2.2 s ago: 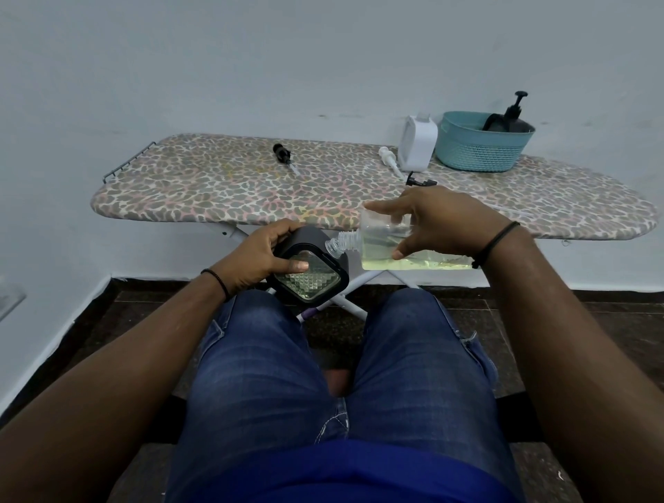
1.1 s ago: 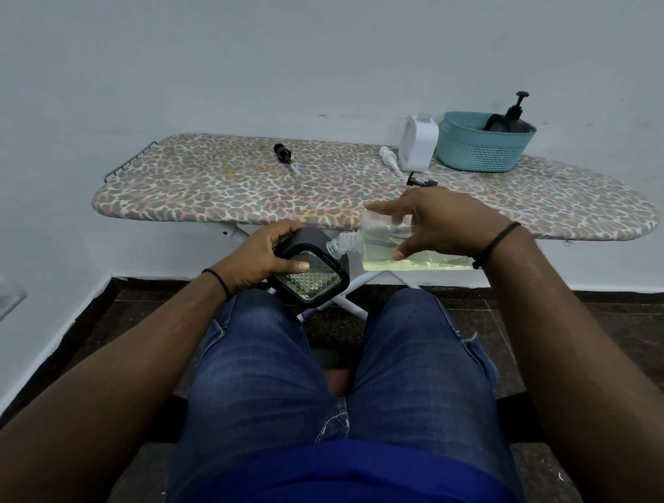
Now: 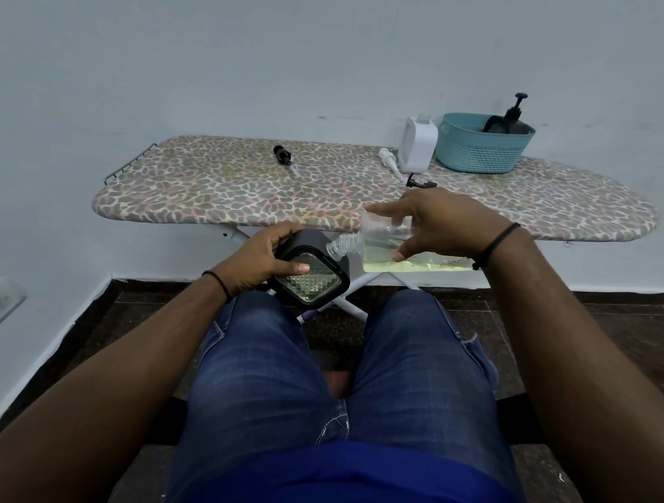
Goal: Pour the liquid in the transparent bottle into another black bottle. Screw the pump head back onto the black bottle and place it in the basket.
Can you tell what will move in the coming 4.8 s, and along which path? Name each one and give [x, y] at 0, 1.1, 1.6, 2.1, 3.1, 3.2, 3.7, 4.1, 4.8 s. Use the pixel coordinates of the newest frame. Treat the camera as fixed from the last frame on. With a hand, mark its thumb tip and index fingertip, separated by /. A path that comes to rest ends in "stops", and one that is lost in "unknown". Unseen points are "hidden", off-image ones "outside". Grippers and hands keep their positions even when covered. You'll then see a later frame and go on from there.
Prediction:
black square dispenser bottle: [310, 271] [310, 270] [311, 264] [309, 244] [321, 192] [329, 184] [397, 155] [397, 153] [394, 148]
tall transparent bottle: [409, 241] [409, 241] [409, 236] [400, 214] [429, 160] [442, 148] [505, 138] [498, 140] [487, 150]
left hand: [305, 270]/[311, 240] [307, 270]/[313, 238] [308, 262]/[308, 233] [298, 237]/[301, 209] [308, 189]/[305, 162] [318, 180]/[315, 153] [390, 151]/[382, 131] [392, 150]/[384, 130] [388, 144]/[380, 126]
right hand: [392, 255]/[366, 202] [393, 255]/[366, 202] [389, 249]/[368, 190] [380, 221]/[377, 151] [434, 146]/[447, 121] [449, 133]/[463, 111] [504, 126]/[531, 108] [497, 129]/[522, 114] [492, 137]/[526, 126]

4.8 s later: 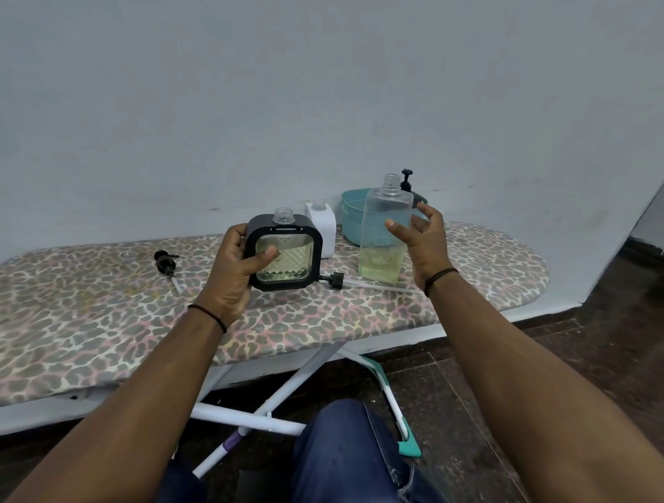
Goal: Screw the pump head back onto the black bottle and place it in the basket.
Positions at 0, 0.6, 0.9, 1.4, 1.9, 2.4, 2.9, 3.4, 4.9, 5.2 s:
black square dispenser bottle: [283, 253] [189, 258] [101, 270] [79, 282] [93, 284] [177, 312] [200, 307] [200, 307] [192, 311] [192, 312]
black pump head with short tube: [167, 267] [167, 267] [167, 267] [167, 267] [174, 259] [258, 264] [259, 236] [180, 186] [186, 264] [187, 261]
left hand: [275, 252]/[263, 230] [176, 257]/[161, 233] [84, 269]/[64, 248] [68, 278]/[43, 261] [80, 277]/[61, 265] [160, 306]/[148, 289] [185, 304]/[175, 284] [181, 320]/[174, 291] [151, 306]/[163, 286] [153, 305]/[163, 286]
right hand: [385, 224]/[415, 207] [366, 211]/[385, 216] [260, 228]/[264, 237] [167, 254]/[181, 262] [158, 249]/[176, 257] [252, 247]/[261, 255] [255, 222]/[261, 219] [172, 177]/[179, 171] [167, 259]/[191, 255] [166, 271]/[193, 266]

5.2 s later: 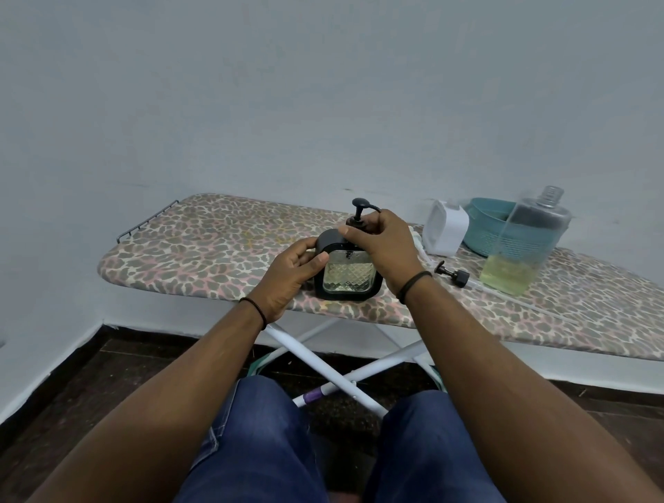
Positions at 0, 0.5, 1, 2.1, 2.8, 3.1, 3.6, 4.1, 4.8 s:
right hand: [341, 227]/[357, 229] [347, 228]/[357, 224] [344, 223]/[356, 220] [345, 231]/[355, 228] [342, 225]/[353, 221] [340, 227]/[333, 222] [349, 232]/[342, 223] [340, 230]/[338, 223] [342, 230]/[340, 229]

